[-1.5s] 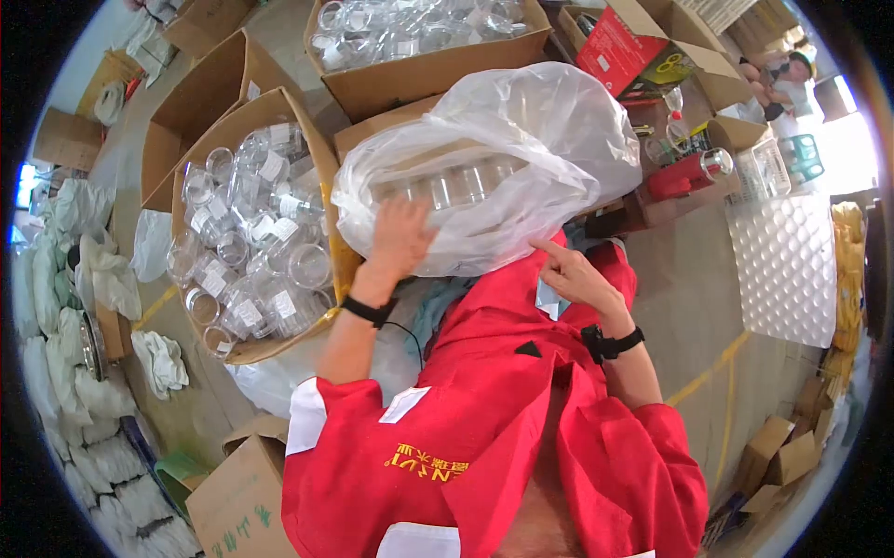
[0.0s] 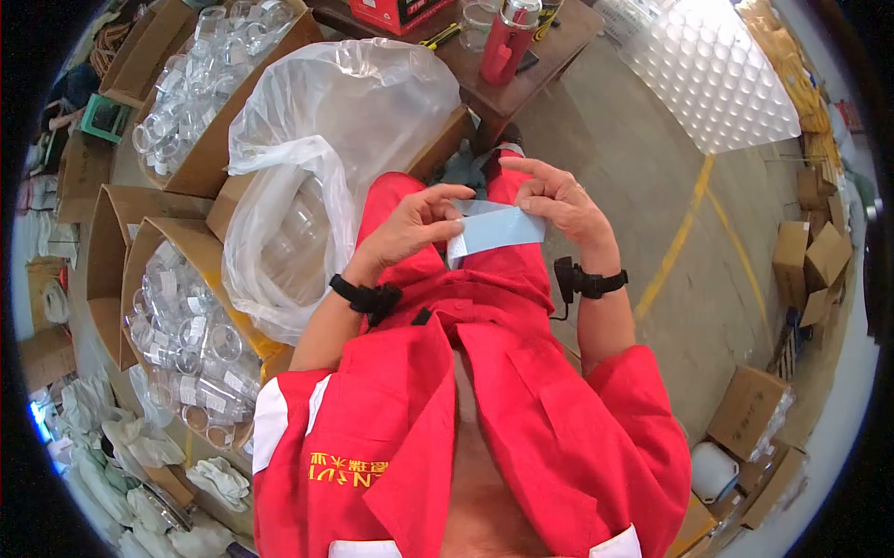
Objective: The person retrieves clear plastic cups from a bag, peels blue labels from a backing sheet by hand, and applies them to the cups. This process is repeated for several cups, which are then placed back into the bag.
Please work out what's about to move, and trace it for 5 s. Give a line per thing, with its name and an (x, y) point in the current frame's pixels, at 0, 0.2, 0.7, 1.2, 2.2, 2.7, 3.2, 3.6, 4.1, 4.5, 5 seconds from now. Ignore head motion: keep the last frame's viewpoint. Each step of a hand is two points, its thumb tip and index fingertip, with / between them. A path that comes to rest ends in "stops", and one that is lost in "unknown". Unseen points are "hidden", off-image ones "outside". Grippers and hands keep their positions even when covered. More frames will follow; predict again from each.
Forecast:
light blue label backing strip: (500, 227) (489, 233) (479, 233) (477, 249) (455, 243) (455, 238) (452, 242) (446, 241) (447, 241) (446, 241) (432, 249)
white sticker label: (455, 246) (449, 246) hidden hidden (431, 246) (287, 249) (260, 215) (274, 229) (282, 219) (289, 212) (288, 215)
clear plastic cup: (265, 231) (265, 231) (265, 231) (265, 231) (265, 231) (265, 231) (265, 231) (272, 234) (278, 225) (290, 216) (293, 219)
left hand: (460, 228)/(473, 197) (461, 224)/(476, 192) (459, 220)/(454, 191) (469, 243)/(471, 229) (427, 242)/(433, 229) (269, 253)/(262, 235) (246, 219)/(243, 194) (259, 226)/(258, 199) (275, 214)/(267, 189) (279, 215)/(269, 203) (381, 216)/(383, 195)
right hand: (522, 207)/(504, 166) (504, 221)/(490, 175) (481, 223)/(471, 182) (475, 236)/(459, 194) (465, 233)/(450, 197) (462, 227)/(450, 194) (461, 232)/(449, 201) (454, 232)/(441, 202) (457, 232)/(443, 203) (455, 233)/(442, 203) (435, 235)/(414, 199)

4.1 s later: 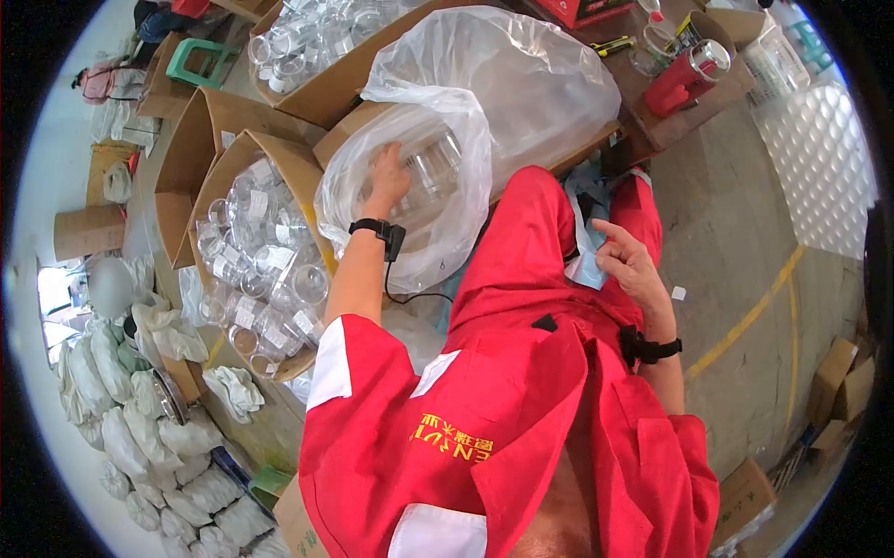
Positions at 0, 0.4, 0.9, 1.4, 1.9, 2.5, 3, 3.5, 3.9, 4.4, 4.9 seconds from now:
light blue label backing strip: (588, 265) (588, 265) (586, 276) (614, 285) (606, 268) (580, 272) (575, 266) (594, 264) (595, 265) (596, 265) (589, 267)
white sticker label: hidden hidden hidden (589, 288) hidden hidden (544, 257) (376, 204) (380, 199) (386, 192) (391, 185)
left hand: (401, 168)/(398, 140) (407, 172)/(398, 155) (540, 221)/(544, 198) (590, 272)/(608, 247) (598, 261)/(598, 239) (579, 269)/(586, 257) (541, 249)/(554, 235) (359, 197)/(361, 177) (359, 191)/(358, 167) (382, 178)/(367, 163) (406, 203)/(392, 181)
right hand: (600, 261)/(595, 225) (599, 261)/(594, 226) (594, 265)/(584, 220) (635, 275)/(630, 225) (612, 268)/(615, 218) (580, 278)/(577, 229) (595, 274)/(592, 225) (608, 270)/(606, 222) (609, 271)/(607, 223) (609, 270)/(607, 224) (602, 271)/(598, 226)

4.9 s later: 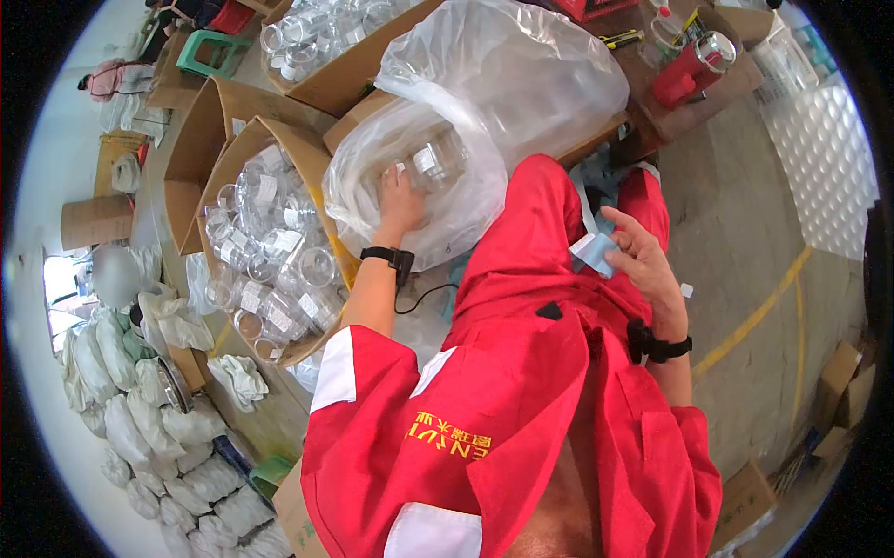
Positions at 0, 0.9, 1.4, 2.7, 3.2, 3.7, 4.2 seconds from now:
light blue label backing strip: (595, 251) (593, 254) (592, 256) (635, 278) (618, 255) (598, 249) (593, 251)
white sticker label: (581, 244) (580, 250) (579, 253) (605, 274) (607, 253) (582, 245) (560, 239)
left hand: (415, 188)/(401, 167) (371, 197)/(364, 175) (368, 188)/(357, 166) (608, 262)/(633, 243) (617, 243)/(655, 205) (599, 262)/(599, 243) (544, 230)/(557, 223)
right hand: (608, 255)/(604, 211) (604, 260)/(598, 213) (603, 263)/(596, 216) (668, 294)/(653, 233) (632, 250)/(638, 195) (605, 251)/(603, 200) (620, 251)/(614, 201)

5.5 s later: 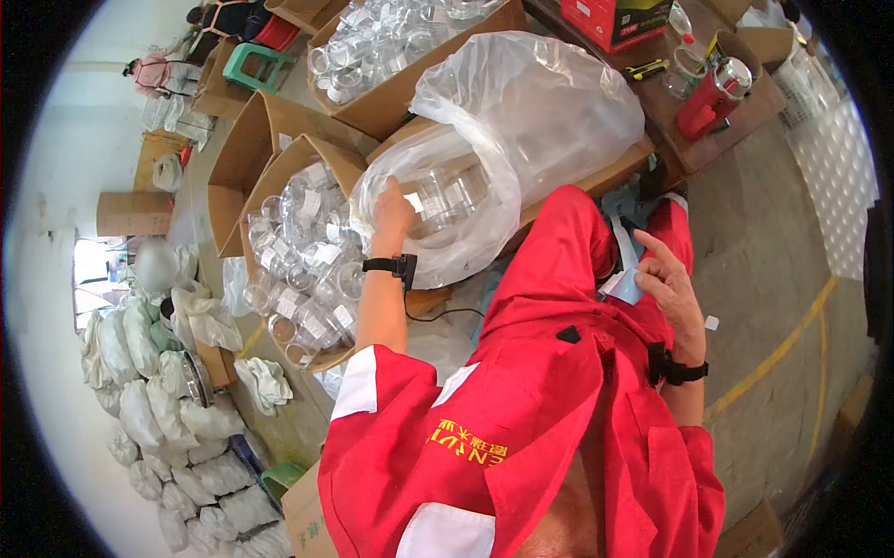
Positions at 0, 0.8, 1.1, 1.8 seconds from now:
white sticker label: (412, 202) (433, 190) (441, 185) (459, 177)
clear plastic cup: (407, 212) (413, 203) (439, 198) (451, 190)
left hand: (399, 200)/(393, 180) (419, 188)/(411, 180) (455, 186)/(431, 180) (470, 185)/(441, 163)

